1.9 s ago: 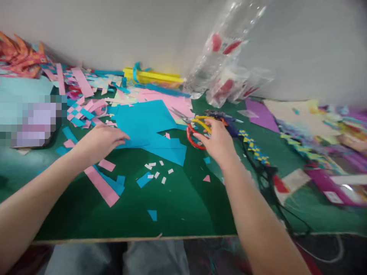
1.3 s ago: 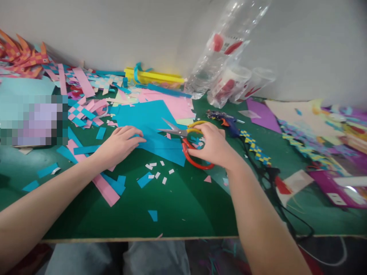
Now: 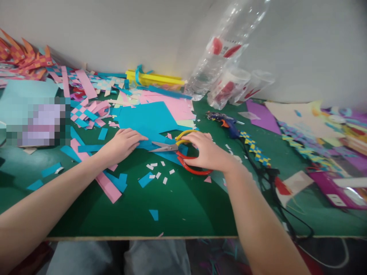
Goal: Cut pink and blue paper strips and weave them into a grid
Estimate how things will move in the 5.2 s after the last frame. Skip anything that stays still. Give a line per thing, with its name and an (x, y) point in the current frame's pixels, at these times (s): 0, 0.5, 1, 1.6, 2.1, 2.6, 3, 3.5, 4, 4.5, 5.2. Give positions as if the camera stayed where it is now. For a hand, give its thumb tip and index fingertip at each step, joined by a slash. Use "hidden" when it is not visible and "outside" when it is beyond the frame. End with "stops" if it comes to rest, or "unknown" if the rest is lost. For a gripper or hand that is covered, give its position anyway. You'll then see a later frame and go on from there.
red and yellow scissors: (183, 151) (181, 151) (180, 147) (174, 147) (173, 148) (180, 149) (178, 152) (174, 152) (176, 150) stops
long blue paper strip: (127, 145) (128, 146) (129, 146) (129, 146) (129, 147) (140, 148) (138, 150) (137, 151) (138, 150) (142, 147) (142, 147)
left hand: (139, 142)/(148, 141) (136, 142)/(148, 143) (132, 142)/(148, 145) (129, 142)/(148, 145) (129, 143)/(148, 146) (143, 145)/(154, 145) (136, 149)/(148, 147) (132, 148)/(148, 147) (135, 146)/(147, 144) (142, 147)/(150, 145) (139, 146)/(151, 146)
right hand: (181, 158)/(178, 144) (183, 159)/(180, 142) (180, 154)/(176, 140) (174, 154)/(170, 142) (174, 154)/(169, 142) (183, 155)/(177, 144) (180, 159)/(175, 146) (176, 159)/(171, 146) (178, 157)/(173, 145) stops

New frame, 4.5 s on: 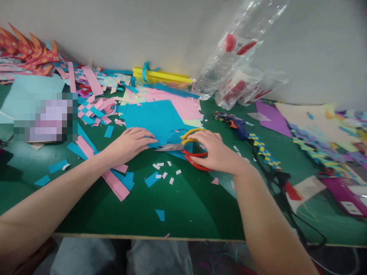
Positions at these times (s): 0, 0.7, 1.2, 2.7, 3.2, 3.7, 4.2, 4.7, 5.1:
red and yellow scissors: (186, 148) (185, 149) (184, 149) (194, 148) (187, 150) (186, 150) (182, 148) (179, 149) (178, 150)
left hand: (149, 146)/(157, 143) (146, 145)/(158, 145) (144, 144)/(157, 145) (142, 138)/(143, 135) (148, 142)/(149, 141) (146, 144)/(154, 147) (142, 143)/(156, 147) stops
right hand: (189, 156)/(184, 143) (187, 157)/(182, 144) (188, 155)/(182, 144) (192, 155)/(191, 141) (186, 157)/(182, 145) (187, 157)/(182, 145) (183, 156)/(178, 144) (182, 157)/(177, 146) (179, 157)/(174, 146)

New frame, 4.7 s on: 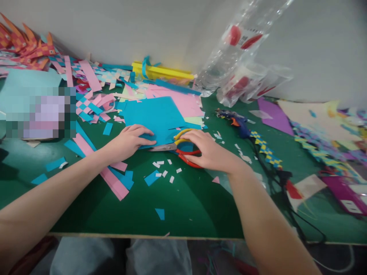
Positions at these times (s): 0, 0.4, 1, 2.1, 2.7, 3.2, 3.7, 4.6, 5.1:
red and yellow scissors: (179, 147) (178, 148) (175, 150) (188, 147) (184, 149) (182, 150) (179, 147) (176, 150) (174, 152)
long blue paper strip: (145, 146) (145, 147) (145, 147) (151, 141) (149, 144) (150, 145) (148, 146) stops
left hand: (140, 141)/(156, 145) (140, 141)/(155, 146) (139, 140)/(155, 145) (146, 126)/(162, 126) (146, 145)/(153, 141) (138, 142)/(154, 145) (139, 142)/(154, 144) stops
right hand: (182, 155)/(177, 144) (179, 155)/(175, 145) (176, 157)/(172, 147) (188, 154)/(185, 143) (186, 156)/(181, 145) (185, 158)/(180, 146) (181, 154)/(175, 143) (178, 157)/(174, 147) (176, 159)/(172, 148)

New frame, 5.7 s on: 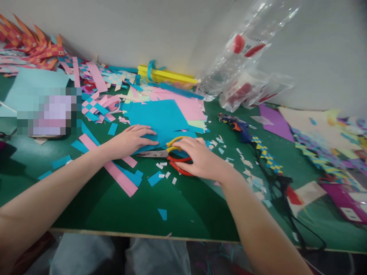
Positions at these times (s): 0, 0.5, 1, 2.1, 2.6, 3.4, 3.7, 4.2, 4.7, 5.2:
red and yellow scissors: (171, 155) (169, 155) (170, 154) (180, 153) (176, 152) (173, 152) (172, 153) (167, 160) (208, 129) (208, 132)
long blue paper strip: (149, 149) (149, 148) (150, 146) (150, 149) (149, 149) (149, 149) (149, 149) (149, 150) (153, 146) (157, 144)
left hand: (145, 144)/(158, 145) (146, 144)/(158, 145) (147, 143)/(158, 141) (144, 144)/(156, 148) (145, 145)/(156, 148) (145, 144)/(156, 149) (145, 145)/(157, 149) (145, 145)/(157, 149) (147, 144)/(150, 135) (145, 146)/(146, 143)
right hand: (174, 161)/(169, 150) (171, 162)/(166, 151) (171, 159)/(167, 150) (182, 161)/(179, 150) (177, 160)/(173, 149) (175, 159)/(170, 148) (174, 159)/(171, 150) (170, 164)/(165, 155) (204, 138)/(214, 125) (172, 155)/(168, 143)

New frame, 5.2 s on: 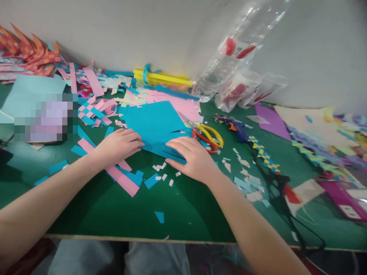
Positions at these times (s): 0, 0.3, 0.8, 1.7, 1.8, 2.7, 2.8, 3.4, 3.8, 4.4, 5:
long blue paper strip: (153, 147) (153, 147) (153, 148) (152, 150) (153, 150) (159, 154) (159, 158) (155, 165) (156, 164) (156, 167) (159, 168)
long blue paper strip: (161, 154) (160, 152) (159, 153) (153, 163) (153, 163) (153, 163) (153, 163) (152, 168) (155, 167) (160, 170) (162, 172)
blue paper sheet with slits: (172, 138) (172, 138) (172, 138) (172, 138) (172, 138) (172, 138) (172, 138) (172, 138) (172, 138) (159, 121) (158, 120)
left hand: (142, 149)/(143, 146) (140, 148)/(143, 145) (140, 145)/(145, 149) (138, 156)/(141, 147) (137, 152)/(142, 147) (141, 165)/(150, 152) (140, 160)/(152, 151) (141, 176)/(153, 161) (142, 169)/(148, 165) (138, 165)/(145, 167) (140, 165)/(148, 165)
right hand: (168, 158)/(164, 146) (166, 159)/(162, 147) (168, 154)/(161, 146) (172, 151)/(165, 151) (174, 151)/(167, 149) (177, 150)/(175, 150) (176, 153)/(175, 153) (173, 157)/(171, 159) (172, 156)/(165, 154) (158, 151)/(156, 136) (137, 132)/(143, 118)

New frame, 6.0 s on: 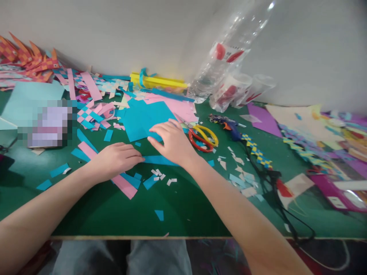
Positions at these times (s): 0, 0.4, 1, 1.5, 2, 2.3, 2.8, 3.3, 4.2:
long blue paper strip: (151, 160) (147, 148) (149, 148) (150, 144) (158, 146) (158, 146) (152, 147) stops
long blue paper strip: (153, 161) (147, 150) (149, 149) (153, 149) (160, 150) (160, 150) (151, 150) (153, 147) (138, 154)
long pink paper strip: (111, 173) (111, 173) (137, 163) (148, 152) (149, 154) (149, 156) (148, 155) (151, 151) (151, 149)
small blue paper scrap: (150, 182) (150, 182) (159, 175) (166, 170) (167, 170) (198, 169) (210, 161) hidden hidden
left hand: (135, 160)/(143, 161) (135, 150)/(139, 148) (134, 147)/(138, 141) (135, 153)/(137, 148) (138, 161)/(145, 154) (137, 159)/(144, 156) (138, 155)/(143, 149) (136, 153)/(139, 145) (134, 147)/(135, 149)
right hand: (149, 137)/(148, 133) (156, 154)/(151, 150) (156, 170)/(155, 171) (167, 157)/(164, 153) (163, 175)/(159, 165) (190, 162)/(192, 165) (162, 157)/(157, 153) (170, 152)/(165, 148) (167, 148)/(167, 152)

